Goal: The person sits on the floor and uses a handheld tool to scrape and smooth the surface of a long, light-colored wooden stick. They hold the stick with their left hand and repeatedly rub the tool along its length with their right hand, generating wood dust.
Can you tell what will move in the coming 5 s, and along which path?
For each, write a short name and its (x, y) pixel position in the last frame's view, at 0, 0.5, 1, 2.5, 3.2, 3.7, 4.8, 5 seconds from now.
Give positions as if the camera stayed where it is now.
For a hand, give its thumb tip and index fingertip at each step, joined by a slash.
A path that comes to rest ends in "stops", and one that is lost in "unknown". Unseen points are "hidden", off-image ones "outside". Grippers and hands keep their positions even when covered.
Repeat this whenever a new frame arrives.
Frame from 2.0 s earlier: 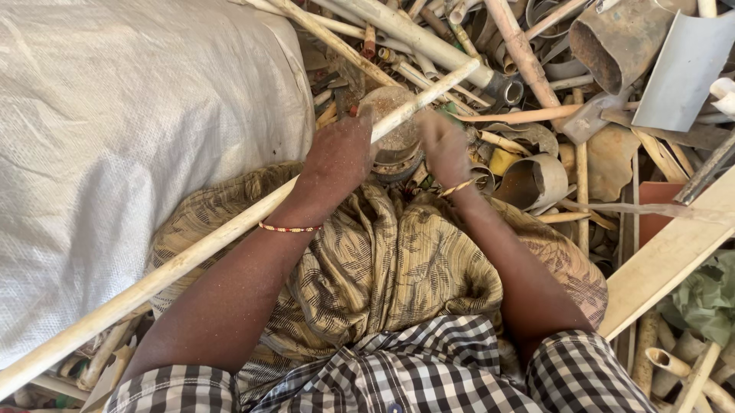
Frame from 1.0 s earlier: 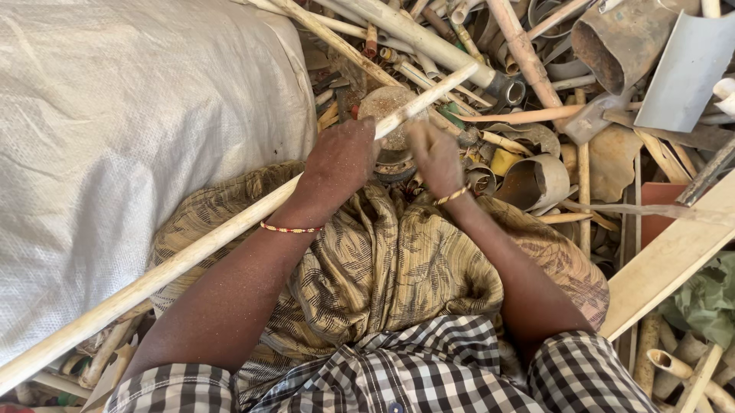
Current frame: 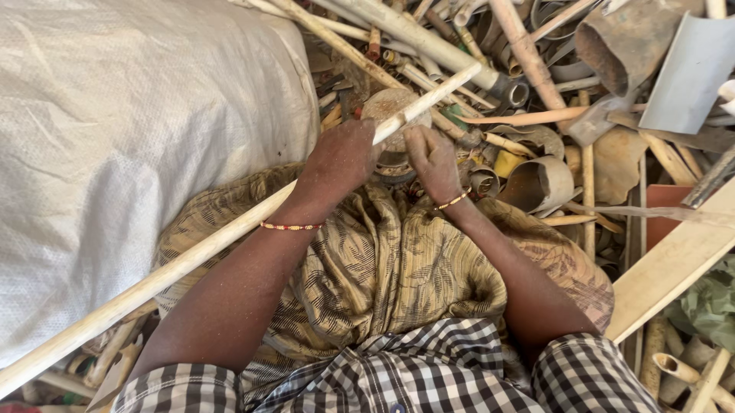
small scraping knife: (405, 122) (425, 108) (407, 119) (432, 109) (430, 109) (427, 115) (417, 118) (432, 105)
left hand: (381, 149)/(367, 148) (378, 147)/(366, 138) (384, 140)/(366, 139) (382, 144)/(368, 141) (375, 145)/(366, 141) (372, 145)/(365, 131) (379, 146)/(365, 135) (381, 145)/(367, 144)
right hand: (417, 123)/(416, 143) (421, 119)/(423, 142) (418, 121)/(417, 143) (434, 117)/(428, 140) stops

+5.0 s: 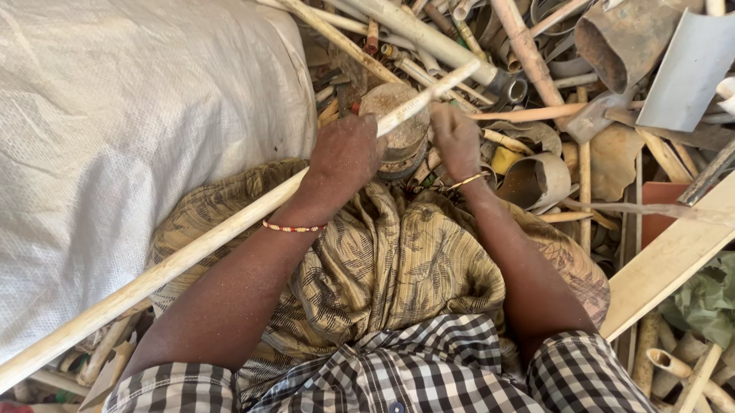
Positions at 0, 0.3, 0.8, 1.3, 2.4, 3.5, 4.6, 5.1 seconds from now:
small scraping knife: (434, 100) (421, 111) (432, 103) (409, 119) (403, 122) (426, 104) (430, 100) (447, 148)
left hand: (383, 140)/(369, 139) (379, 139)/(368, 121) (380, 142)/(368, 130) (386, 139)/(369, 115) (374, 136)/(366, 103) (378, 137)/(367, 126) (380, 139)/(370, 129) (407, 159)/(405, 163)
right hand: (434, 116)/(426, 133) (427, 117)/(425, 142) (429, 115)/(426, 139) (424, 116)/(422, 140) (418, 122)/(416, 141) (432, 116)/(426, 130) (426, 119)/(429, 135) (455, 171)/(458, 158)

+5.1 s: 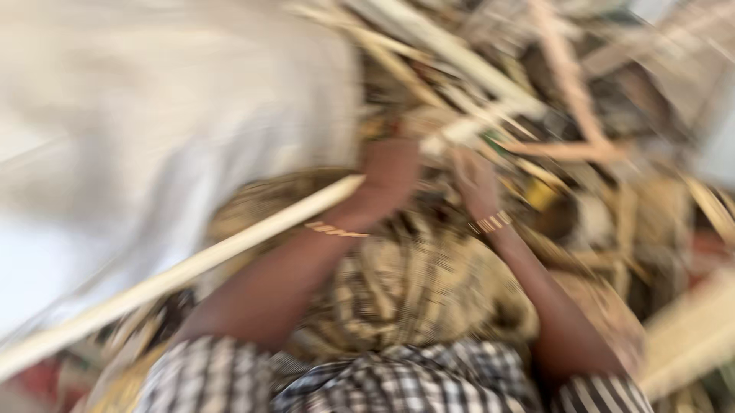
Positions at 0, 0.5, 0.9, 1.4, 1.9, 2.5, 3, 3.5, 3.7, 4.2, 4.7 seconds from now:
long cream-colored stick: (255, 233) (352, 181) (291, 213) (239, 242) (240, 248) (239, 245) (238, 245) (237, 248) (241, 246) (238, 249) (237, 254)
small scraping knife: (450, 143) (432, 143) (416, 142) (395, 142) (435, 116) (424, 121) (423, 125) (423, 117) (406, 133) (423, 119) (396, 139)
left hand: (410, 155)/(409, 160) (663, 314)/(654, 310) (548, 191)/(538, 175) (379, 159)/(368, 148) (378, 167)/(367, 146) (379, 164)/(364, 164) (379, 166)/(367, 141) (370, 163)/(362, 138) (366, 158)/(360, 132) (375, 164)/(361, 160) (379, 157)/(358, 153)
right hand: (458, 166)/(462, 153) (650, 299)/(638, 308) (575, 205)/(579, 199) (411, 141)/(411, 160) (431, 132)/(427, 154) (426, 132)/(425, 156) (431, 129)/(423, 147) (423, 130)/(424, 151) (418, 133)/(421, 155) (422, 126)/(425, 150) (407, 139)/(415, 159)

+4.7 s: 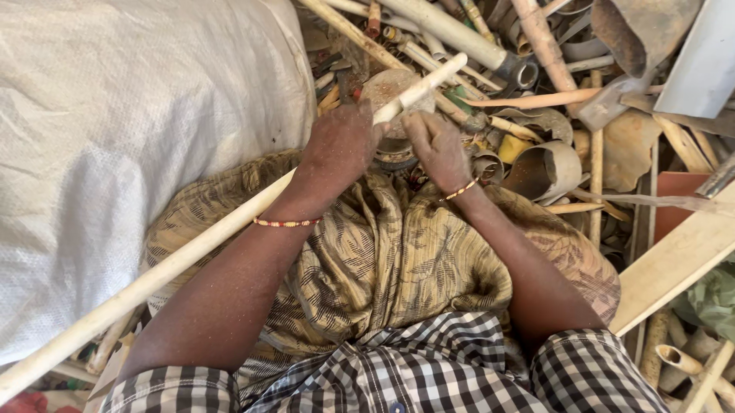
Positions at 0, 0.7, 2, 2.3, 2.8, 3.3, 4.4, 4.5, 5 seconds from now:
small scraping knife: (403, 109) (423, 94) (414, 100) (405, 105) (429, 82) (409, 107) (411, 103) (429, 84) (418, 101)
right hand: (416, 109)/(422, 132) (420, 103)/(425, 130) (426, 101)/(427, 128) (418, 108)/(420, 125) (426, 103)/(428, 122) (419, 106)/(421, 127) (426, 101)/(425, 126) (427, 99)/(423, 116) (429, 100)/(424, 123)

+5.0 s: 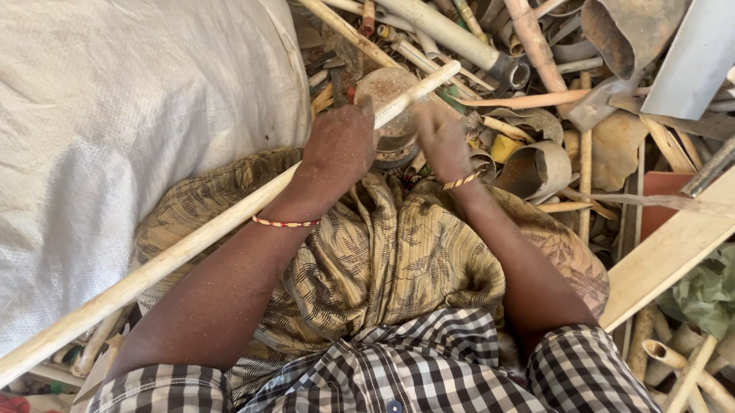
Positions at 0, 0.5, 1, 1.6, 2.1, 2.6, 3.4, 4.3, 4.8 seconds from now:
long cream-colored stick: (230, 218) (228, 220) (229, 217) (230, 217) (224, 218) (219, 220) (237, 213) (247, 209) (245, 207)
small scraping knife: (415, 102) (428, 90) (413, 106) (432, 85) (454, 75) (455, 69) (432, 85) (419, 89) (441, 74)
left hand: (379, 131)/(364, 112) (367, 123)/(361, 100) (369, 118)/(365, 95) (372, 125)/(367, 96) (381, 132)/(370, 99) (386, 125)/(371, 107) (387, 122)/(369, 103) (385, 117)/(365, 109) (388, 118)/(369, 100)
right hand: (426, 101)/(421, 125) (427, 100)/(424, 126) (425, 109)/(419, 127) (429, 99)/(429, 128) (456, 81)/(460, 102) (452, 93)/(451, 99) (435, 100)/(428, 105) (433, 102)/(430, 107) (441, 90)/(433, 102)

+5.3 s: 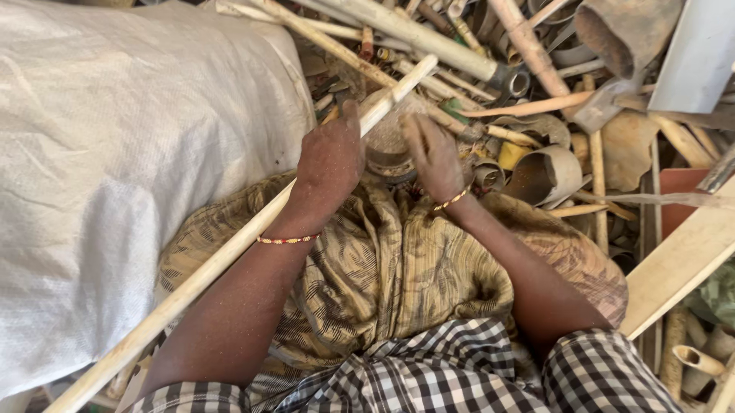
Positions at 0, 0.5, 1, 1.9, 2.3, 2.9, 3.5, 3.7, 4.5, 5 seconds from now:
long cream-colored stick: (245, 236) (227, 245) (228, 242) (225, 245) (223, 241) (224, 233) (227, 234) (227, 234) (227, 244) (224, 240)
small scraping knife: (402, 110) (434, 84) (403, 115) (420, 100) (421, 98) (432, 87) (433, 85) (397, 112) (419, 93) (403, 108)
right hand: (417, 114)/(416, 109) (427, 105)/(423, 113) (417, 111)/(408, 120) (414, 118)/(413, 125) (428, 102)/(423, 114) (428, 103)/(423, 112) (429, 105)/(421, 116) (414, 118)/(411, 113) (417, 114)/(413, 123) (408, 118)/(408, 126)

